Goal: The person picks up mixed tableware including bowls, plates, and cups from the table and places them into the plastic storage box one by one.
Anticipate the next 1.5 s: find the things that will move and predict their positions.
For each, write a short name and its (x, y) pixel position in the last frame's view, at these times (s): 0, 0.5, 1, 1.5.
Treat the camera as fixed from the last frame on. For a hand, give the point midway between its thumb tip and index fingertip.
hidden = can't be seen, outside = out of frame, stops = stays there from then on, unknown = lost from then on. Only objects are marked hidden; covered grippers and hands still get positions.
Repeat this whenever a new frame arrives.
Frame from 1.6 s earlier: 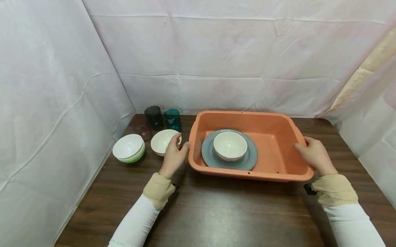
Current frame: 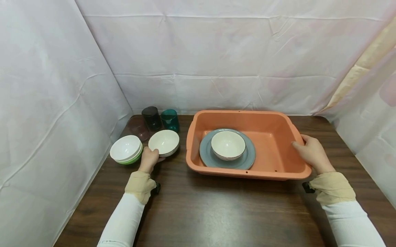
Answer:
cream ceramic bowl with dark rim: (164, 143) (164, 143) (163, 136) (170, 130)
left hand: (151, 150) (150, 149) (150, 141) (155, 132)

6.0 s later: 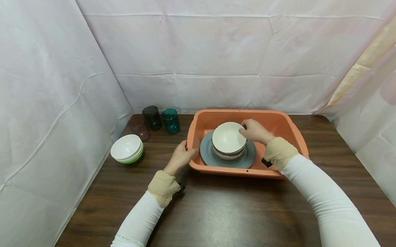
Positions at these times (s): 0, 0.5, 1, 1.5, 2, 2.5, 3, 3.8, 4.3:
right hand: (240, 130) (239, 133) (239, 134) (239, 135) (239, 135) (240, 128) (258, 113) (306, 131) (301, 140)

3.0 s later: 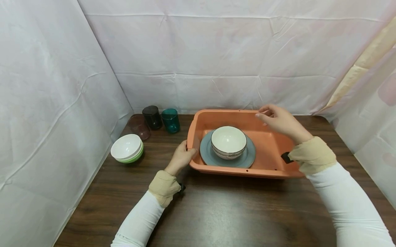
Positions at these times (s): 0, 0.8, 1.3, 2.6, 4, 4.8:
left hand: (193, 145) (193, 145) (193, 146) (164, 132) (110, 156) (109, 157)
right hand: (258, 113) (305, 131) (301, 140) stops

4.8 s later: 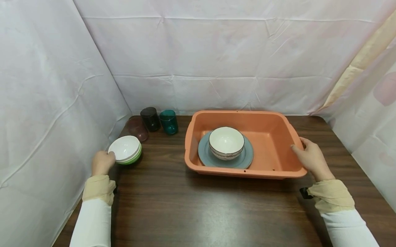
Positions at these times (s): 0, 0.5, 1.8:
plain white bowl: (124, 148) (122, 148) (133, 129)
left hand: (107, 159) (104, 154) (117, 133)

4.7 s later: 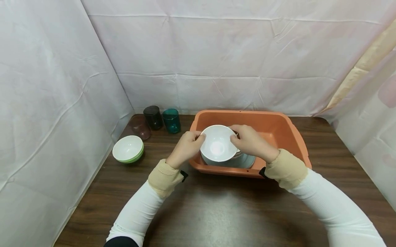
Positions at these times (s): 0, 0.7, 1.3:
plain white bowl: (219, 143) (232, 129) (233, 130)
left hand: (206, 138) (191, 129) (194, 141)
right hand: (228, 135) (246, 127) (244, 125)

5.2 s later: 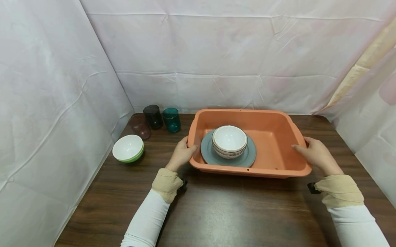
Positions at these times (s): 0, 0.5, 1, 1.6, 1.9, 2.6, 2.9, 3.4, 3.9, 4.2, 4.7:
plain white bowl: (128, 148) (128, 148) (128, 148) (128, 148) (128, 148) (129, 147) (128, 147) (128, 148) (128, 148) (127, 145) (139, 139)
left hand: (195, 141) (194, 140) (177, 136) (125, 133) (108, 137) (112, 152) (110, 158) (110, 158) (108, 154) (108, 151) (120, 140)

